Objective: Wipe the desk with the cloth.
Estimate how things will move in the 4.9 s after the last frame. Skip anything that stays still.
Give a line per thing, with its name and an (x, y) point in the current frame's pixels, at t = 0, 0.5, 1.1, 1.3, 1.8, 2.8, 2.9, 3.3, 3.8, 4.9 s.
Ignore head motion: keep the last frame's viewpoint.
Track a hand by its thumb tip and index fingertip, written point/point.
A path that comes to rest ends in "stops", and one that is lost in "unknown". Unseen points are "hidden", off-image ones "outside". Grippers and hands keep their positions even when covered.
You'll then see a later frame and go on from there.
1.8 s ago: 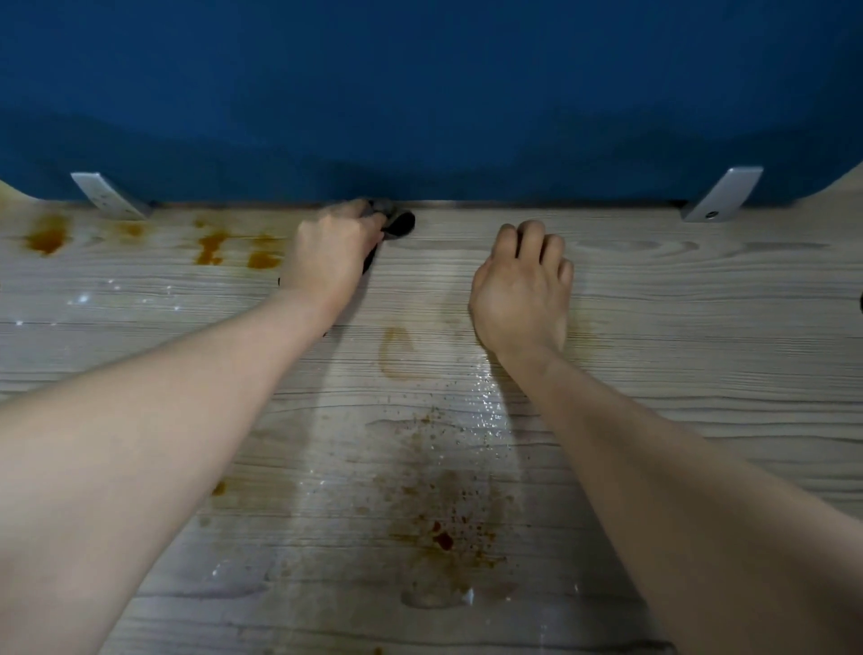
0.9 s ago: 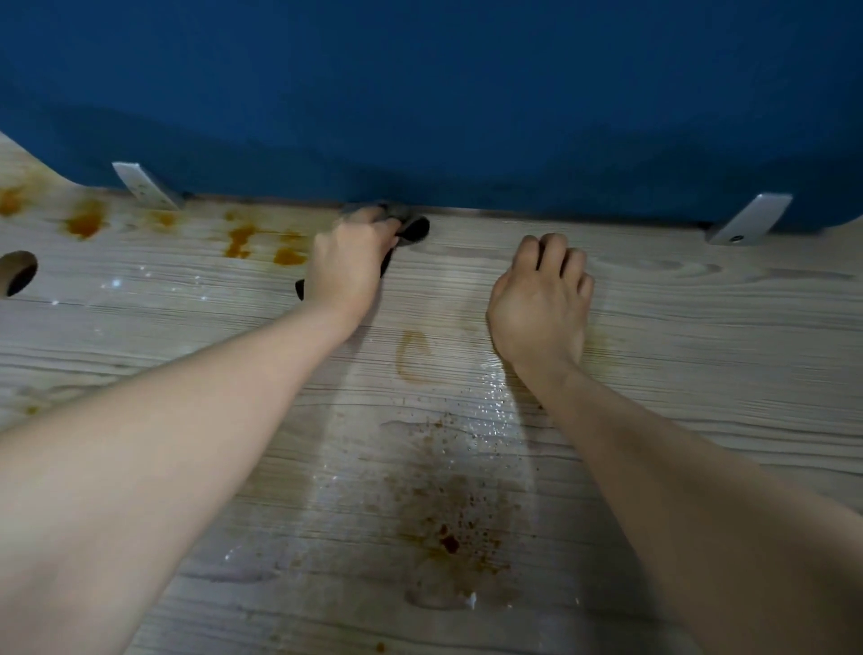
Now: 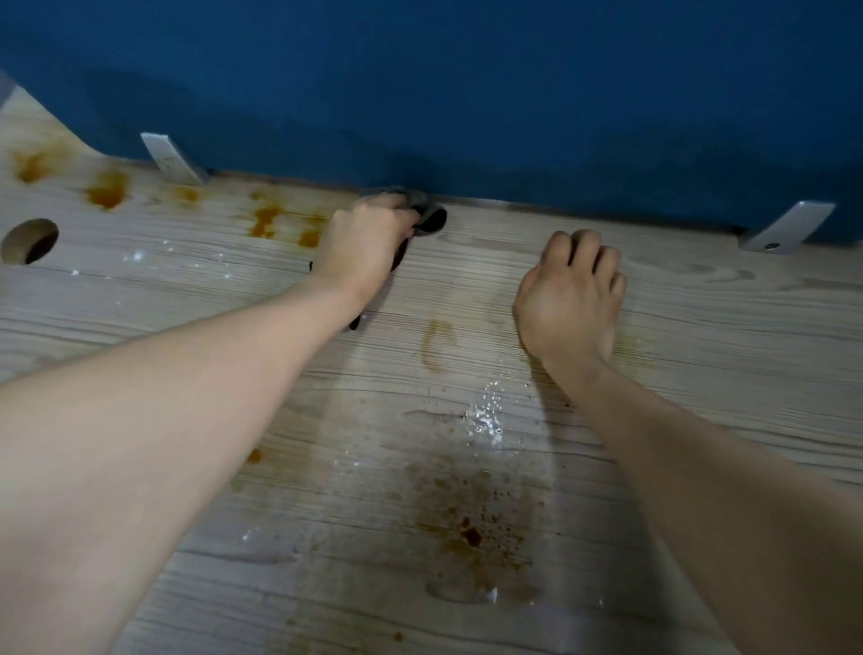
gray and purple cleaning cloth: (411, 223) (450, 228) (497, 233) (434, 226) (415, 223) (401, 216) (403, 217) (396, 221) (390, 225) (372, 263)
left hand: (405, 224)/(408, 213) (442, 224)/(449, 212) (492, 226)/(499, 217) (430, 216)/(433, 203) (409, 214)/(413, 199) (373, 212)/(395, 200) (370, 216)/(396, 200) (368, 220)/(400, 207) (379, 225)/(374, 178) (340, 279)/(368, 243)
right hand: (552, 269)/(565, 252) (550, 268)/(564, 251) (549, 268)/(560, 250) (549, 268)/(564, 248) (550, 267)/(563, 246) (543, 258)/(558, 249) (532, 244)/(546, 241) (471, 246)/(489, 237) stops

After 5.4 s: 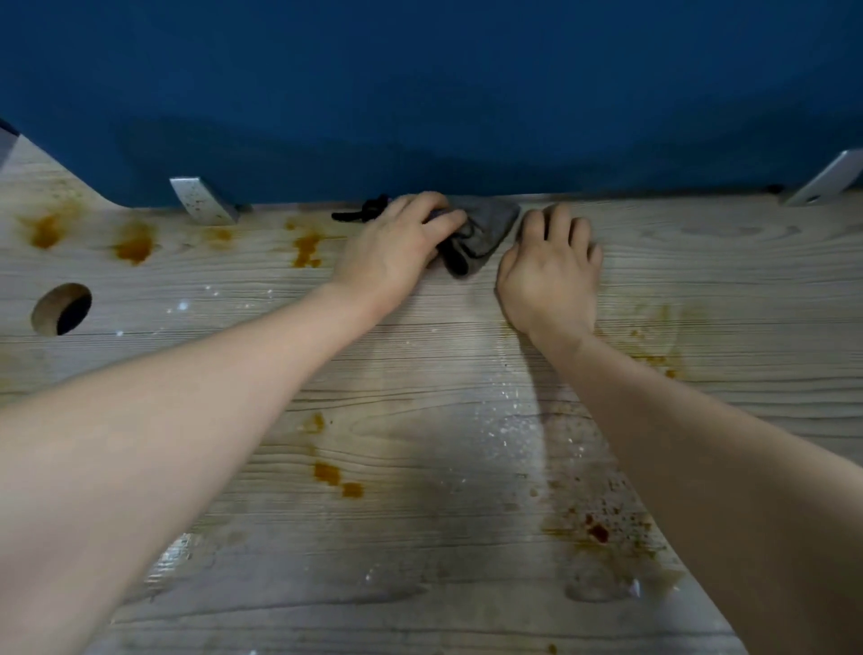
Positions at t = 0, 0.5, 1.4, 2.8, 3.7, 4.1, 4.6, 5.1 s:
gray and purple cleaning cloth: (461, 230) (477, 225) (424, 229) (416, 232) (382, 229) (358, 235) (353, 237) (350, 231)
left hand: (429, 241)/(454, 207) (437, 226)/(447, 223) (435, 195)/(433, 195) (429, 195)/(427, 190) (373, 208)/(365, 209) (359, 210)/(347, 202) (359, 218)/(345, 210) (349, 226)/(338, 217)

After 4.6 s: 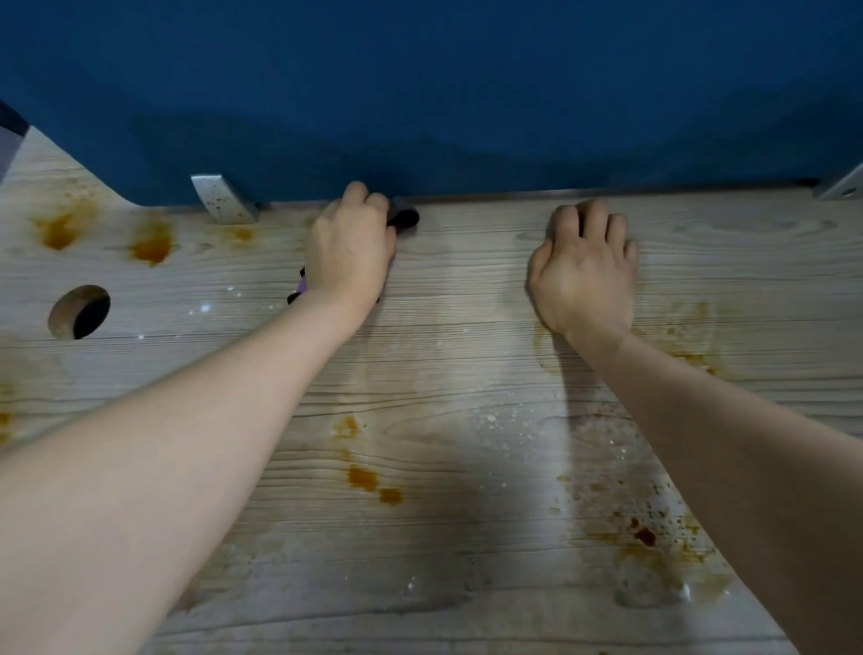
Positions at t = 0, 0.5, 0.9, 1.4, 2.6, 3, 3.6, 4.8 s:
gray and purple cleaning cloth: (378, 235) (375, 229) (366, 223) (365, 224) (340, 223) (318, 224) (296, 228) (287, 230)
left hand: (384, 215)/(370, 208) (375, 224)/(362, 215) (365, 209)/(349, 200) (363, 209)/(353, 200) (328, 220)/(321, 212) (304, 207)/(295, 202) (282, 222)/(271, 216) (268, 218)/(262, 213)
right hand: (552, 243)/(568, 226) (552, 243)/(567, 227) (552, 242)/(566, 226) (530, 233)/(551, 212) (435, 254)/(455, 225) stops

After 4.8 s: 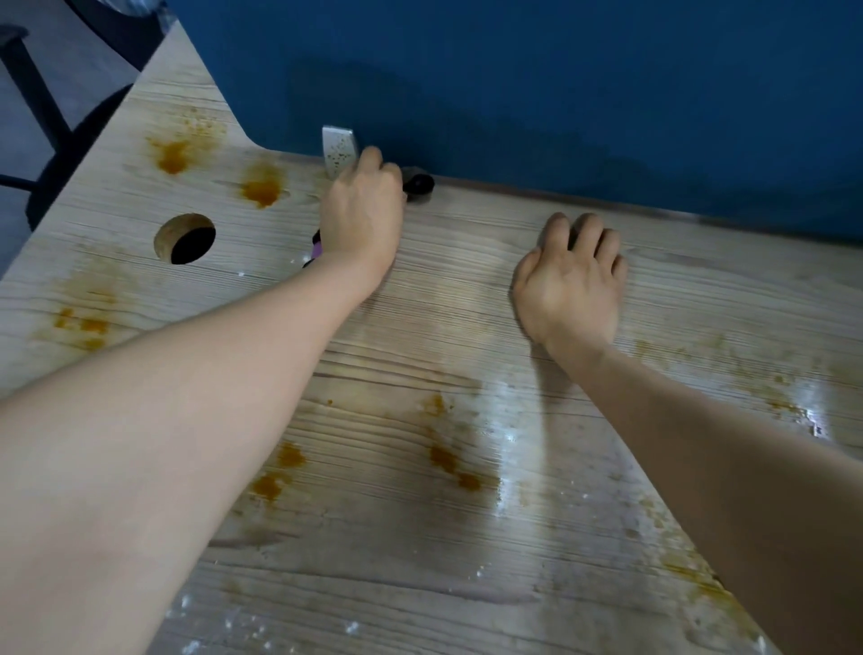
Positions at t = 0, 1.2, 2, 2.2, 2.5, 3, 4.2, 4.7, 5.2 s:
gray and purple cleaning cloth: (396, 197) (403, 204) (448, 213) (435, 209) (453, 221) (478, 239) outside outside outside
left hand: (384, 182)/(377, 176) (399, 199)/(395, 183) (445, 212)/(466, 183) (429, 203)/(444, 174) (449, 220)/(472, 187) (481, 245)/(502, 214) outside outside/(850, 393) (742, 392)/(691, 334)
right hand: (544, 251)/(565, 226) (542, 252)/(566, 230) (543, 252)/(565, 229) (541, 251)/(563, 228) (539, 252)/(564, 230) (541, 250)/(562, 228) outside outside outside

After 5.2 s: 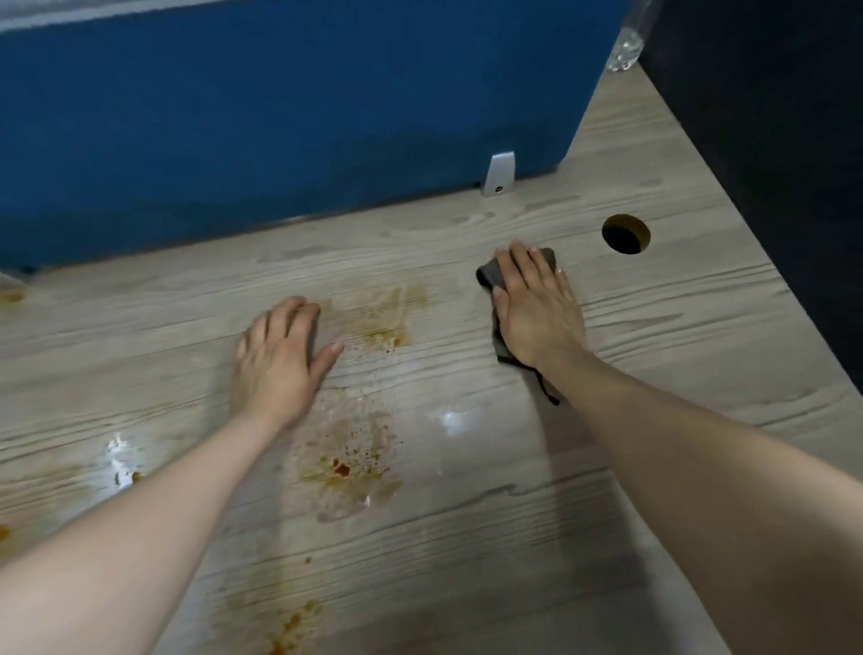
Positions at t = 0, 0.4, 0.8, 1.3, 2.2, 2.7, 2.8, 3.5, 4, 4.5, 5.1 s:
gray and purple cleaning cloth: (512, 297) (449, 276) (412, 274) (359, 277) (444, 281) (391, 303) (392, 304) (389, 304) (276, 309) (274, 299) (267, 310)
left hand: (340, 337)/(312, 307) (325, 333)/(315, 306) (320, 330)/(314, 304) (317, 331)/(314, 306) (314, 330)/(312, 304) (315, 331)/(313, 305) (313, 333)/(311, 306) (242, 379)/(240, 347) (241, 379)/(240, 346) (241, 382)/(240, 350) (243, 383)/(234, 353)
right hand: (502, 281)/(507, 242) (436, 267)/(447, 225) (409, 267)/(405, 226) (345, 283)/(346, 235) (434, 279)/(438, 233) (378, 313)/(386, 268) (376, 314)/(383, 268) (376, 311)/(385, 266) (271, 317)/(256, 275) (265, 314)/(256, 269) (256, 328)/(250, 283)

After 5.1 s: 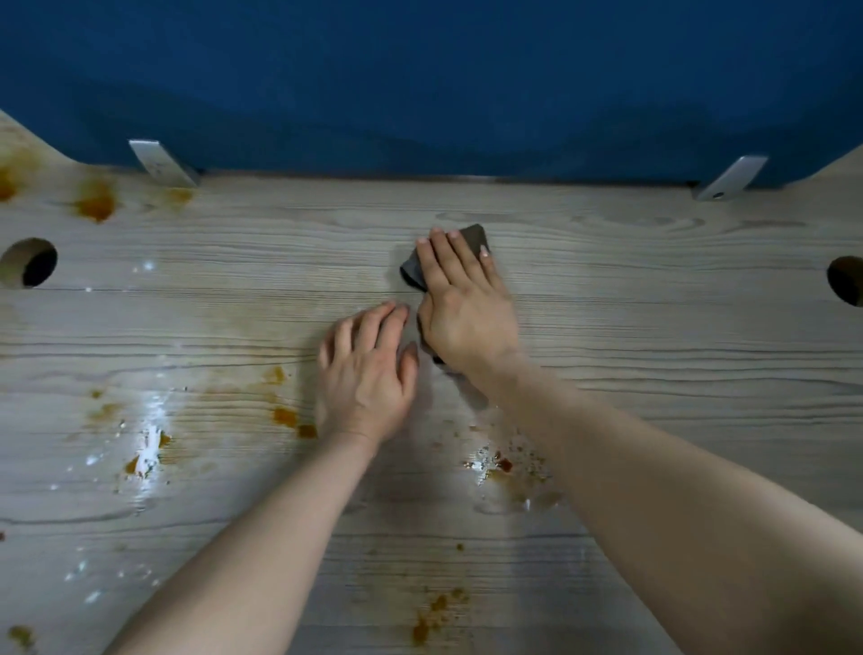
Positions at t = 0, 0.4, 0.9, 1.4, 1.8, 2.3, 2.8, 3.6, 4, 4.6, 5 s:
gray and purple cleaning cloth: (442, 273) (485, 298) (638, 355) (608, 369) (563, 374) (575, 379) (607, 391) (554, 370) (487, 358) (462, 361) (436, 364)
left hand: (409, 346)/(397, 310) (407, 344)/(404, 308) (445, 400)/(448, 357) (449, 402)/(450, 355) (444, 402)/(451, 359) (445, 403)/(450, 358) (446, 403)/(449, 358) (376, 440)/(382, 393) stops
right hand: (430, 290)/(429, 238) (475, 308)/(471, 250) (628, 360)/(637, 303) (601, 378)/(601, 320) (544, 390)/(556, 334) (556, 393)/(572, 337) (581, 398)/(603, 341) (529, 379)/(546, 322) (481, 369)/(473, 315) (457, 375)/(445, 319) (421, 386)/(413, 329)

